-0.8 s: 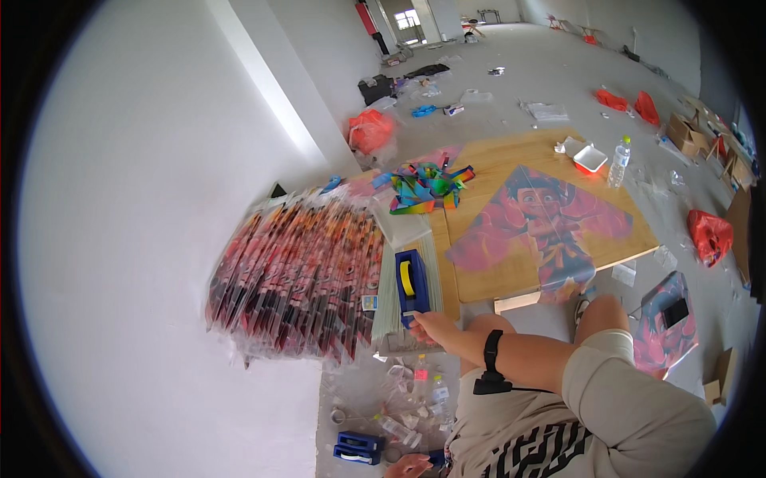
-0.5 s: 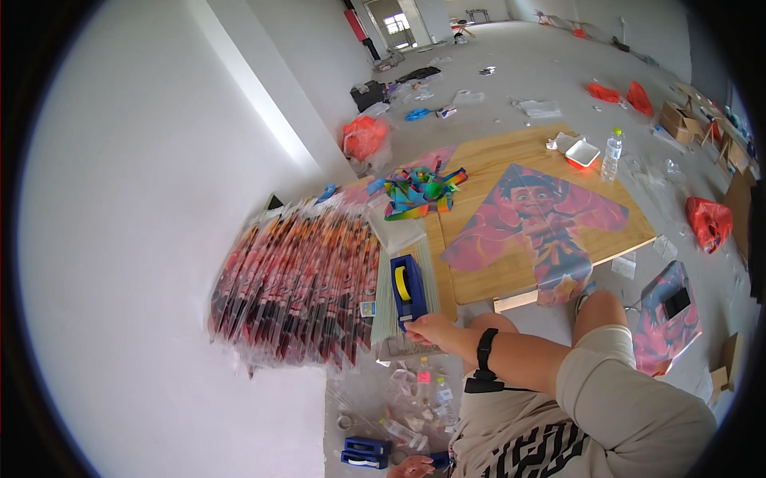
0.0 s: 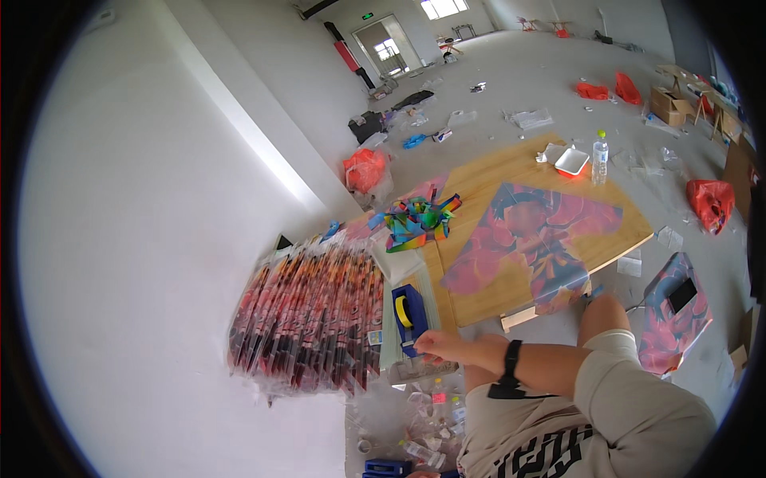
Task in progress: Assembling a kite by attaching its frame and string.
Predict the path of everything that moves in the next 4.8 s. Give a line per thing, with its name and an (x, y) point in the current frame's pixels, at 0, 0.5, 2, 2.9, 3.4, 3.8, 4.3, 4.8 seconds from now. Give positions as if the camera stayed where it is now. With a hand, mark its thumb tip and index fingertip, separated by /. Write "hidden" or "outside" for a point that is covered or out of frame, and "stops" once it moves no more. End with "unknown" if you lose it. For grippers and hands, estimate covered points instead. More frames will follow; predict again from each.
strip of clear adhesive tape: (418, 410) (510, 298) (535, 299) (544, 240) (533, 210) (522, 215) stops
left hand: outside (490, 388)/(474, 363) (521, 235)/(514, 226) (503, 160)/(496, 155) (500, 158)/(496, 160) (493, 177)/(490, 180) (496, 183)/(492, 186) (495, 184)/(491, 187)
right hand: (418, 346)/(416, 346) (560, 227)/(541, 205) (565, 365)/(555, 363) (578, 333)/(585, 325) (564, 277)/(561, 275) (548, 253)/(542, 252) (549, 243)/(540, 243) (549, 237)/(538, 238)

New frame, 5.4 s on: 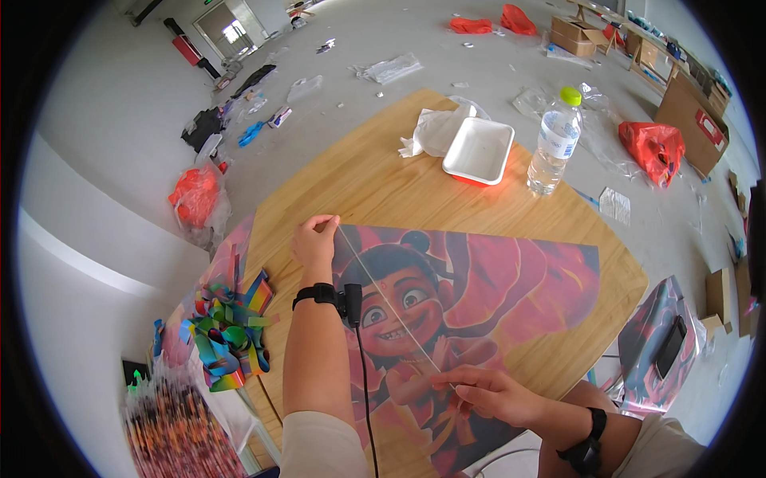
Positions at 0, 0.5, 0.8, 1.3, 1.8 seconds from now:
left hand: (336, 220)/(330, 221) (333, 220)/(318, 216) (322, 217)/(313, 213) (400, 395)/(396, 387) (446, 399)/(432, 373)
right hand: (460, 391)/(436, 381) (454, 394)/(432, 384) (455, 394)/(431, 388) (465, 354)/(447, 380) (492, 333)/(444, 362)

